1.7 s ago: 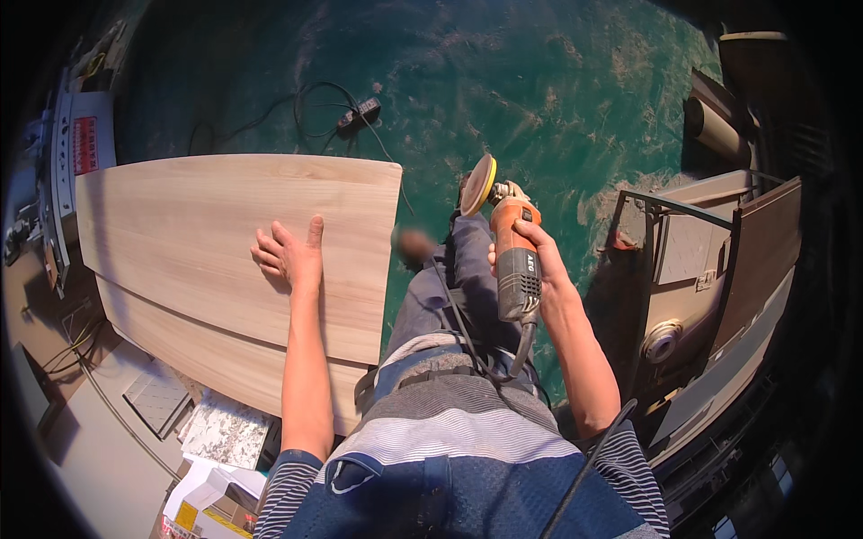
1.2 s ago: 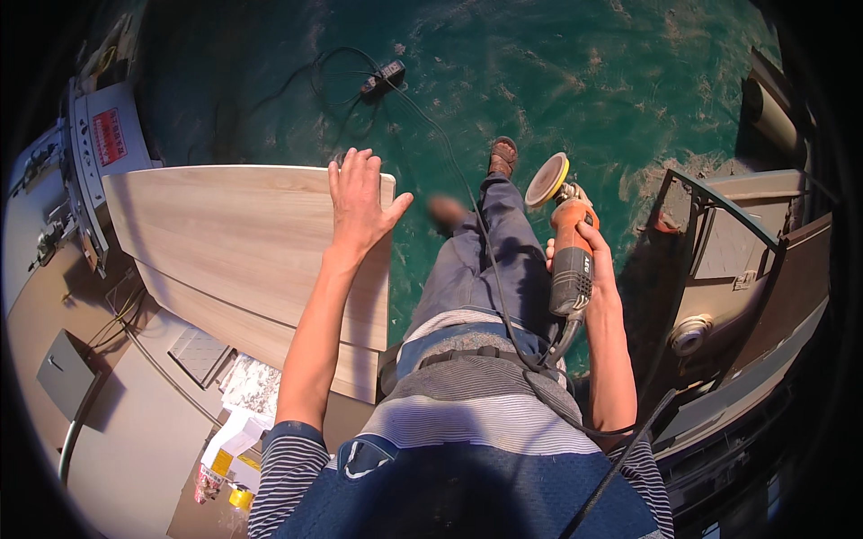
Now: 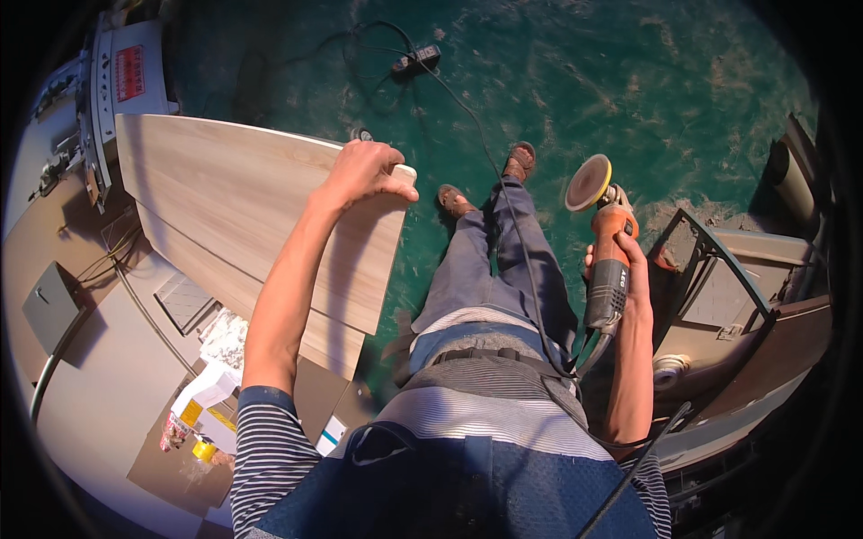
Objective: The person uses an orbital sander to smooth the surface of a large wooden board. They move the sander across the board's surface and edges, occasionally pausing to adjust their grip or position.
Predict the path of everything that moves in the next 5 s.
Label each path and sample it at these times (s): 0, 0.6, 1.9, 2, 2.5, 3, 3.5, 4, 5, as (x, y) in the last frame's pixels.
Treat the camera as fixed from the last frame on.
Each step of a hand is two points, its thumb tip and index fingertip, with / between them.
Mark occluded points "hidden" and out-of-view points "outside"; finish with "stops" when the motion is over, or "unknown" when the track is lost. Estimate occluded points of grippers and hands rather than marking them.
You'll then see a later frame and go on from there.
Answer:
orange and grey disc sander: (611, 239) (543, 205) (516, 227) (513, 228) (503, 232) (543, 244) (525, 176) (526, 142) (522, 206)
large light wooden board: (243, 209) (245, 221) (245, 221) (245, 221) (245, 221) (245, 221) (245, 221) (258, 216) (256, 179)
left hand: (420, 198)/(393, 169) (332, 224)/(280, 204) (338, 213)/(284, 193) (340, 210)/(285, 189) (344, 198)/(290, 178) (343, 234)/(310, 209) (345, 284)/(318, 283) (382, 312)/(390, 311) (379, 285)/(395, 295)
right hand: (623, 228)/(600, 232) (535, 204)/(537, 212) (500, 222)/(510, 232) (498, 222)/(505, 230) (501, 220)/(493, 233) (546, 238)/(532, 242) (513, 169)/(521, 184) (507, 141)/(523, 147) (518, 193)/(514, 210)

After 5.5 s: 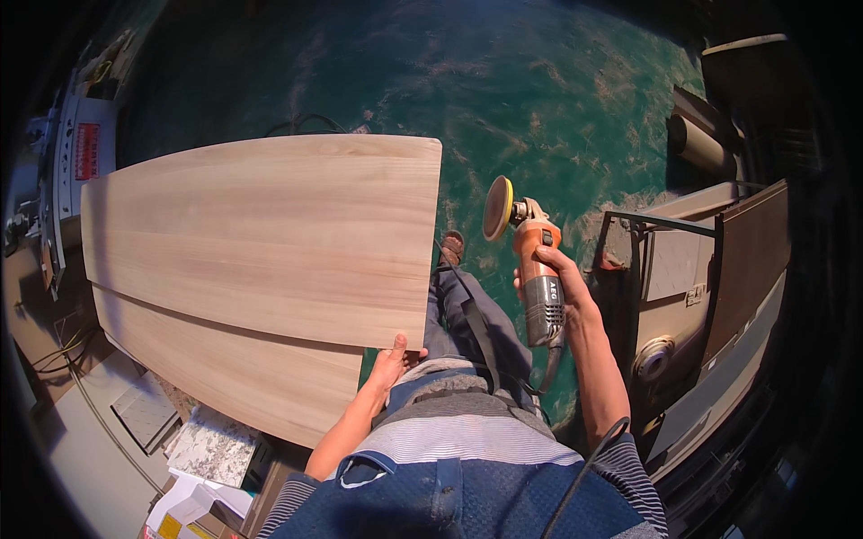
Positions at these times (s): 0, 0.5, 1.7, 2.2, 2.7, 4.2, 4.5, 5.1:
orange and grey disc sander: (537, 256) (507, 232) (490, 296) (475, 358) (463, 392) (494, 208) (487, 273) (467, 380)
large light wooden board: (249, 233) (263, 244) stops
left hand: (398, 335)/(417, 349) (339, 325)/(295, 304) (350, 321)/(301, 299) (347, 311)/(299, 288) (344, 304)/(295, 281) (345, 314)/(295, 293) (345, 311)/(295, 290) (341, 302)/(292, 280)
right hand: (540, 247)/(525, 258) (509, 221)/(494, 234) (486, 293)/(477, 296) (470, 357)/(464, 355) (461, 394)/(455, 390) (494, 201)/(483, 209) (485, 267)/(476, 272) (464, 379)/(456, 379)

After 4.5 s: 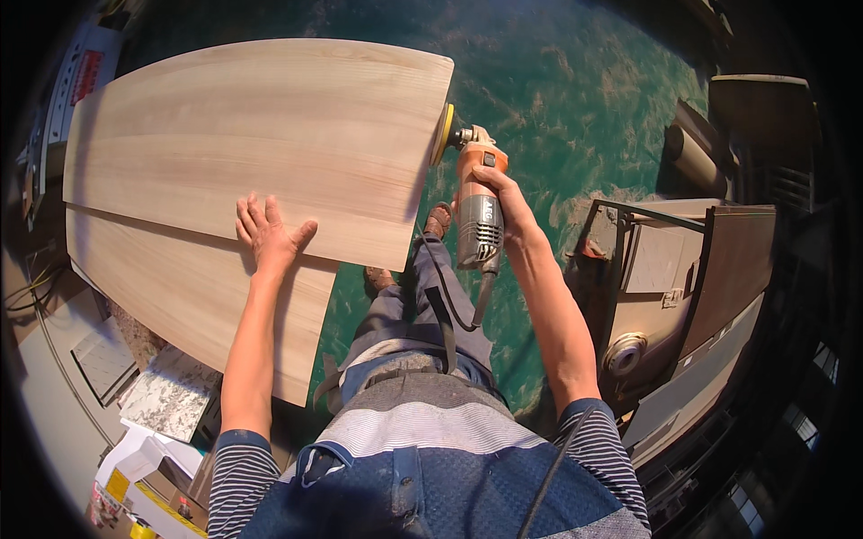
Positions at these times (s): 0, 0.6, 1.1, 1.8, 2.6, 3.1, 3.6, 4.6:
orange and grey disc sander: (479, 178) (445, 315) (532, 325) (681, 139) outside outside (227, 225) (192, 284)
large light wooden board: (245, 144) (245, 144) (245, 144) (218, 130) (213, 219) (205, 215) (197, 208) (207, 186)
left hand: (316, 224)/(267, 198) (314, 214)/(267, 186) (335, 235)/(302, 212) (406, 187)/(423, 183) (355, 304)/(370, 293) (384, 246)/(390, 229) (400, 202)/(401, 182) (433, 204)/(436, 191)
right hand: (478, 166)/(466, 180) (443, 309)/(432, 315) (543, 323)/(520, 321) (696, 139)/(667, 135) outside outside (248, 209)/(223, 211) (198, 271)/(182, 273)

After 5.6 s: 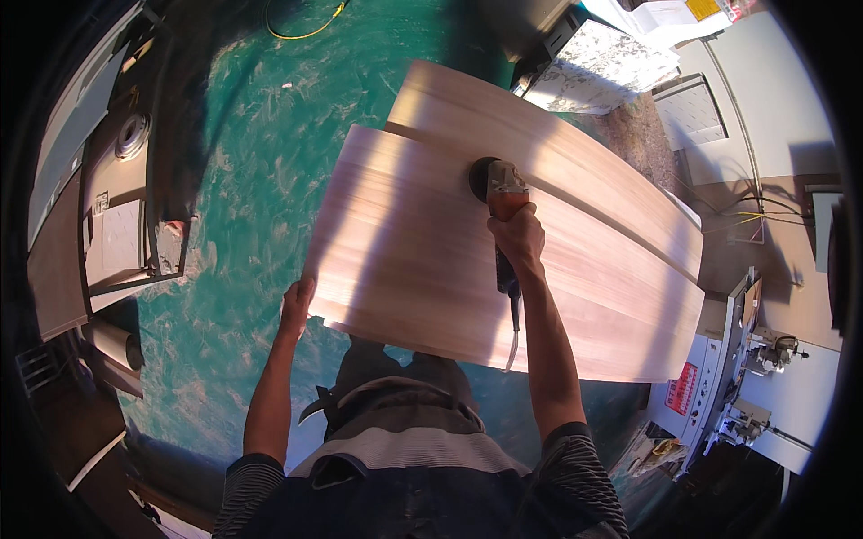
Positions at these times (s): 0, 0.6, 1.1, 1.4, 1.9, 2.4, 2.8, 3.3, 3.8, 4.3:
orange and grey disc sander: (507, 209) (376, 150) (489, 198) (599, 241) (652, 288) (578, 268) (428, 206) (360, 180) (511, 253) (623, 301)
left hand: (309, 281)/(312, 285) (313, 282)/(315, 286) (287, 273)/(285, 272) (266, 265)/(260, 261) (259, 264)/(249, 266) (286, 272)/(282, 275) (307, 278)/(304, 285) (307, 279)/(304, 285) (343, 262)/(323, 241) (409, 253)/(393, 226)
right hand: (494, 224)/(521, 216) (370, 166)/(392, 151) (483, 211)/(505, 206) (590, 253)/(608, 252) (642, 291)/(655, 296) (567, 280)/(587, 278) (418, 220)/(446, 212) (351, 201)/(372, 184) (501, 270)/(523, 262) (612, 306)/(629, 310)

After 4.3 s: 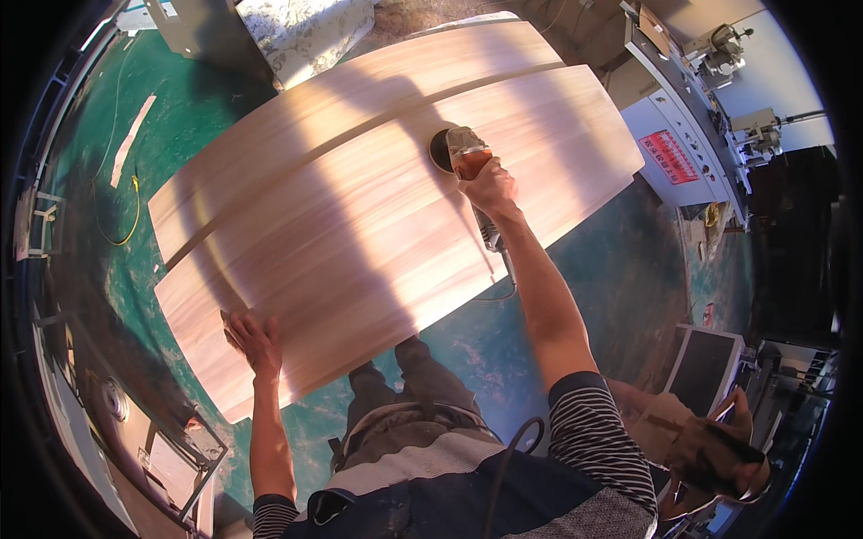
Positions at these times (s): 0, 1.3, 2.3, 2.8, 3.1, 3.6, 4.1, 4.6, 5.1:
orange and grey disc sander: (473, 168) (289, 292) (183, 321) (233, 285) (378, 205) (533, 169) (456, 232) (243, 326) (193, 347)
left hand: (271, 321)/(243, 316) (200, 295)/(183, 287) (215, 368)/(222, 365) (211, 373)/(217, 370) (203, 378)/(205, 376) (193, 384)/(192, 385) (205, 377)/(208, 375) (221, 378)/(230, 373) (227, 379)/(234, 372)
right hand: (462, 186)/(492, 168) (294, 311)/(307, 287) (191, 335)/(192, 310) (242, 302)/(248, 277) (369, 228)/(399, 203) (523, 187)/(539, 185) (444, 253)/(476, 232) (248, 343)/(255, 318) (200, 361)/(201, 337)

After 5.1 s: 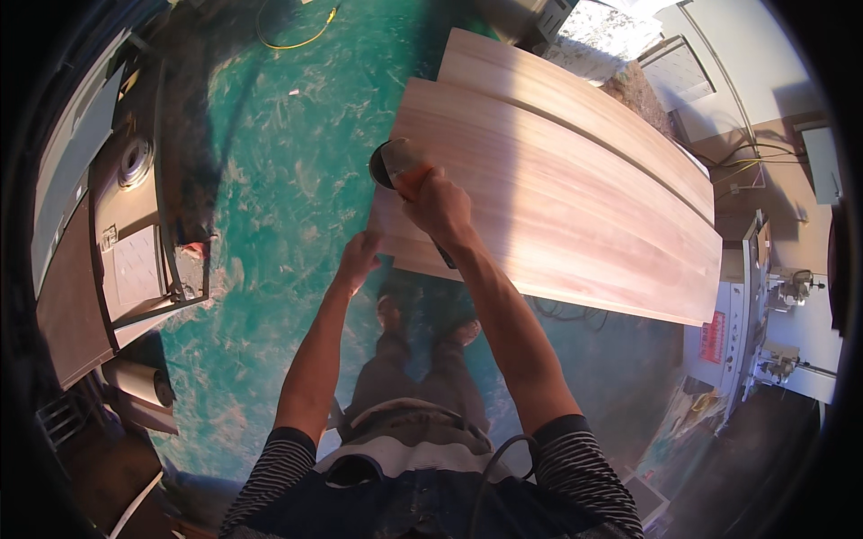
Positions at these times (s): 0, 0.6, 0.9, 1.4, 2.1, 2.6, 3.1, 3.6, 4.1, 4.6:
orange and grey disc sander: (414, 182) (558, 242) (638, 283) (678, 308) (585, 288) (482, 259) (410, 235) (415, 271) (527, 288) (634, 309)
left hand: (376, 238)/(377, 238) (349, 228)/(348, 233) (325, 227)/(320, 227) (307, 225)/(299, 225) (359, 232)/(357, 236) (329, 230)/(366, 228) (332, 234)/(376, 232) (323, 235)/(362, 236) (347, 219)/(360, 225) (311, 202)/(295, 200)
right hand: (411, 200)/(434, 183) (551, 262)/(567, 255) (628, 291)/(640, 295) (670, 311)/(676, 319) (576, 301)/(597, 298) (473, 275)/(499, 264) (411, 254)/(432, 239) (422, 291)/(440, 275) (520, 312)/(540, 304) (626, 323)/(640, 325)

